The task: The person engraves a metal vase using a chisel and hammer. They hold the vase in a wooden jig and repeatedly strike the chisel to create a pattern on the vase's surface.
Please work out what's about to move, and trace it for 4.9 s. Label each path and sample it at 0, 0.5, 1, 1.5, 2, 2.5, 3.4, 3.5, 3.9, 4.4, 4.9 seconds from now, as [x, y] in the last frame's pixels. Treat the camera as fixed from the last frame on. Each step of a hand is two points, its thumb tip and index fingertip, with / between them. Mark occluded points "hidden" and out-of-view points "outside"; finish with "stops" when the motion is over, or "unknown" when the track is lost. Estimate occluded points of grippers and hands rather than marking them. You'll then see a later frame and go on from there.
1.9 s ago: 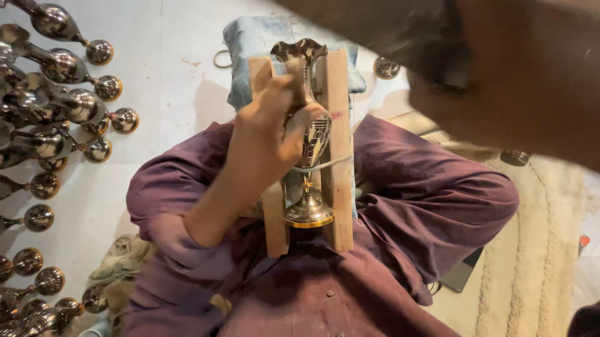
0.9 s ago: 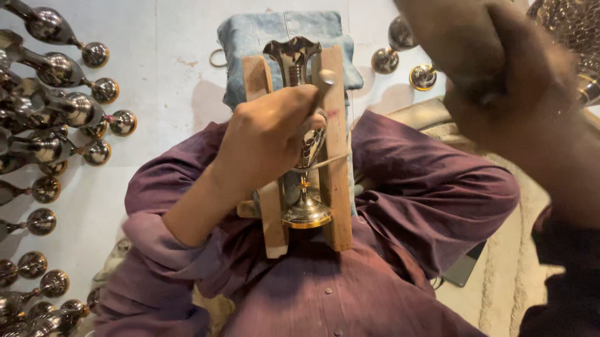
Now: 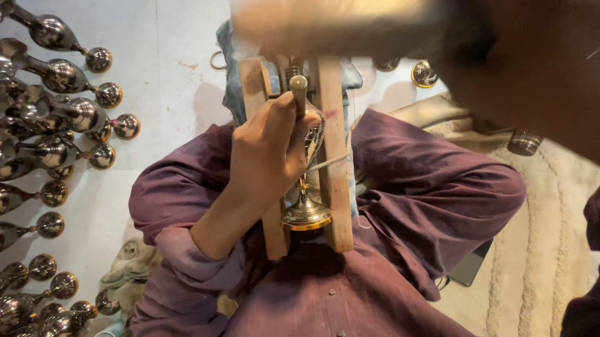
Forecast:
metal chisel: [299, 99] [341, 103] [267, 83] [262, 154] [320, 148] [351, 150] [329, 147] [328, 146] [260, 123] [263, 132] [314, 111]
wooden mallet stick: [366, 28] [443, 72] [503, 94] [399, 140] [427, 129] [465, 163] [508, 140] [414, 137] [454, 99] [277, 74] [465, 60]
left hand: [313, 118]/[300, 94] [321, 122]/[332, 108] [283, 88]/[283, 76] [284, 158]/[270, 147] [315, 160]/[311, 141] [323, 157]/[328, 150] [313, 160]/[319, 146] [313, 159]/[320, 140] [289, 132]/[271, 124] [287, 134]/[273, 134] [316, 133]/[304, 109]
right hand: [443, 56]/[446, 48] [470, 90]/[488, 69] [439, 124]/[468, 110] [377, 166]/[391, 155] [423, 141]/[443, 119] [413, 167]/[439, 173] [435, 148]/[458, 144] [439, 143]/[461, 130] [424, 126]/[459, 111] [367, 109]/[359, 86] [432, 92]/[448, 73]

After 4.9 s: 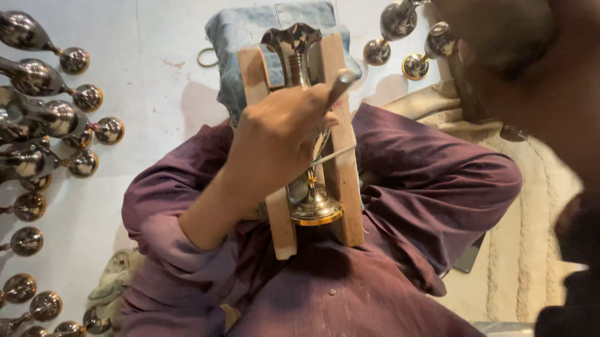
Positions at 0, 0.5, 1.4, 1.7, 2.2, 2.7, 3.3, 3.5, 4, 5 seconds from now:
metal chisel: [335, 94] [341, 105] [353, 96] [371, 107] [344, 93] [286, 90] [352, 94] [350, 97] [367, 104] [272, 91]
wooden mallet stick: [497, 33] [541, 48] [471, 83] [465, 100] [472, 55] [381, 16] [438, 64] [470, 89] [542, 72] [294, 7]
left hand: [336, 118]/[325, 91] [335, 129]/[330, 100] [335, 117]/[338, 99] [338, 123]/[341, 111] [331, 119]/[332, 97] [305, 105]/[290, 96] [333, 116]/[331, 103] [335, 113]/[334, 97] [328, 121]/[332, 107] [297, 104]/[279, 99]
right hand: [458, 70]/[477, 47] [464, 76]/[477, 58] [443, 110]/[475, 94] [445, 118]/[463, 111] [447, 77]/[487, 50] [404, 54]/[402, 17] [463, 73]/[492, 54] [452, 103]/[487, 81] [461, 107]/[480, 100] [411, 55]/[421, 25]

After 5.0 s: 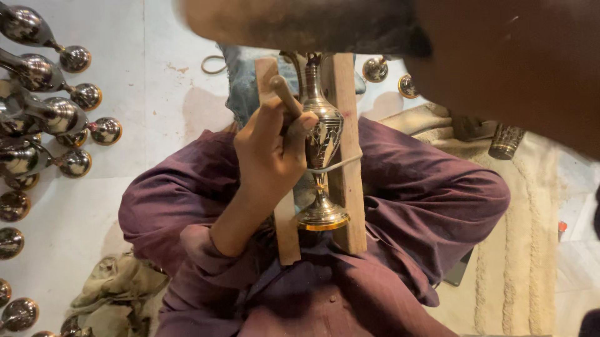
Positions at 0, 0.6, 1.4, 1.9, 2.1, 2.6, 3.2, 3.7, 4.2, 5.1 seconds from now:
metal chisel: [289, 99] [280, 89] [305, 77] [269, 92] [226, 82] [284, 14] [278, 40] [284, 128] [290, 129] [379, 134]
wooden mallet stick: [314, 23] [283, 10] [487, 7] [233, 29] [258, 2] [382, 207] [384, 203] [409, 119] [303, 94] [501, 144]
small engraved metal vase: [319, 133] [319, 133] [319, 133] [319, 133] [319, 133] [317, 135] [321, 143] [319, 158] stops
left hand: [311, 113]/[295, 107] [305, 102]/[289, 100] [314, 106]/[309, 85] [296, 107]/[285, 104] [247, 81]/[247, 80] [287, 32]/[284, 30] [298, 51]/[283, 30] [310, 136]/[289, 122] [319, 139]/[301, 135] [334, 141]/[360, 129]
right hand: [421, 75]/[432, 49] [431, 84]/[430, 57] [446, 48]/[463, 25] [404, 68]/[409, 26] [398, 64]/[399, 17] [360, 242]/[346, 201] [362, 229]/[362, 195] [447, 169]/[433, 119] [412, 130]/[377, 63] [469, 176]/[496, 139]

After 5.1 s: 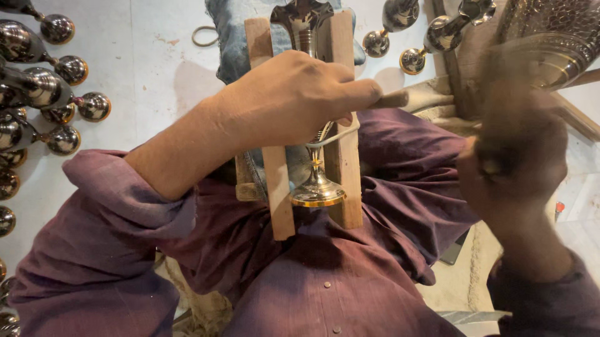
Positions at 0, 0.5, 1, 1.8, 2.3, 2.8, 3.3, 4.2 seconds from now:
metal chisel: [380, 100] [300, 83] [283, 108] [356, 97] [376, 121] [348, 95] [337, 96] hidden
wooden mallet stick: [508, 112] [407, 36] [306, 59] [468, 82] [503, 130] [454, 87] [494, 63] [251, 139]
left hand: [332, 109]/[360, 94] [320, 104]/[310, 84] [313, 114]/[299, 112] [344, 108]/[352, 91] [336, 120]/[358, 116] [338, 119]/[339, 88] [332, 116]/[341, 84] [297, 137]/[290, 134]
right hand: [472, 149]/[504, 106] [445, 88]/[416, 40] [293, 52]/outside [484, 118]/[497, 48] [448, 156]/[495, 126] [479, 133]/[495, 81] [493, 101]/[476, 56] [303, 139]/[268, 73]

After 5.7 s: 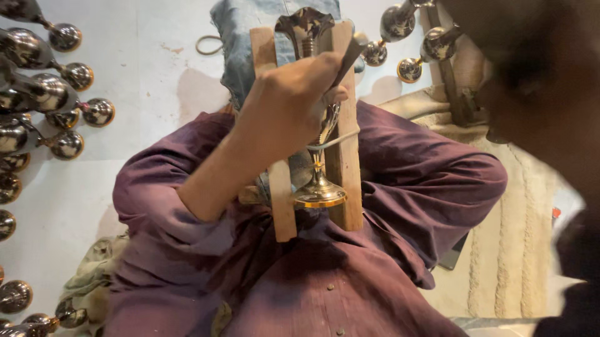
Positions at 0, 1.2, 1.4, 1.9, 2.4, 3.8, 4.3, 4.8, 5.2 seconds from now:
metal chisel: [346, 64] [377, 85] [366, 80] [298, 70] [274, 106] [369, 114] [307, 90] [264, 110] [251, 118]
wooden mallet stick: [516, 28] [510, 81] [470, 74] [432, 16] [247, 56] [450, 115] [435, 32] [140, 67] [121, 93]
left hand: [344, 87]/[334, 70] [333, 99]/[362, 81] [343, 98]/[351, 81] [316, 91]/[303, 71] [297, 109]/[283, 109] [311, 118]/[357, 106] [312, 109]/[312, 86] [293, 115]/[277, 112] [288, 121]/[272, 118]
right hand: [497, 78]/[480, 30] [470, 120]/[501, 69] [484, 113]/[517, 65] [455, 68]/[447, 30] [368, 86]/[348, 24] [481, 132]/[501, 107] [464, 81]/[461, 73] [376, 62]/[374, 54] [321, 71]/[321, 60]

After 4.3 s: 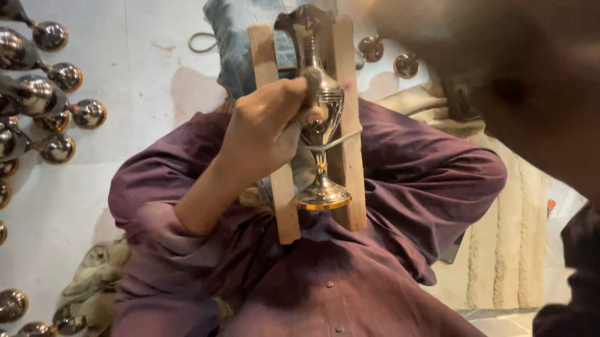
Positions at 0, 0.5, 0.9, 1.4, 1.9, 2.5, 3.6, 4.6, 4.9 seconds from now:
metal chisel: [311, 90] [266, 111] [252, 119] hidden hidden hidden [385, 95] [337, 66] [330, 108]
wooden mallet stick: [441, 28] [138, 70] [119, 99] [188, 140] [231, 138] [377, 57] [470, 95] [481, 143] [422, 171]
left hand: [316, 109]/[316, 86] [296, 116]/[280, 113] [290, 122]/[273, 119] [298, 140]/[287, 133] [306, 129]/[301, 124] [331, 109]/[316, 101] [352, 113]/[357, 99] [366, 64]/[365, 54] [329, 125]/[335, 96]
right hand: [470, 79]/[467, 70] [383, 61]/[382, 53] [328, 72]/[328, 60] [305, 90]/[310, 78] [376, 76]/[386, 67] [472, 67]/[480, 69] [452, 120]/[480, 108] [431, 159]/[449, 148] [392, 203]/[403, 190]

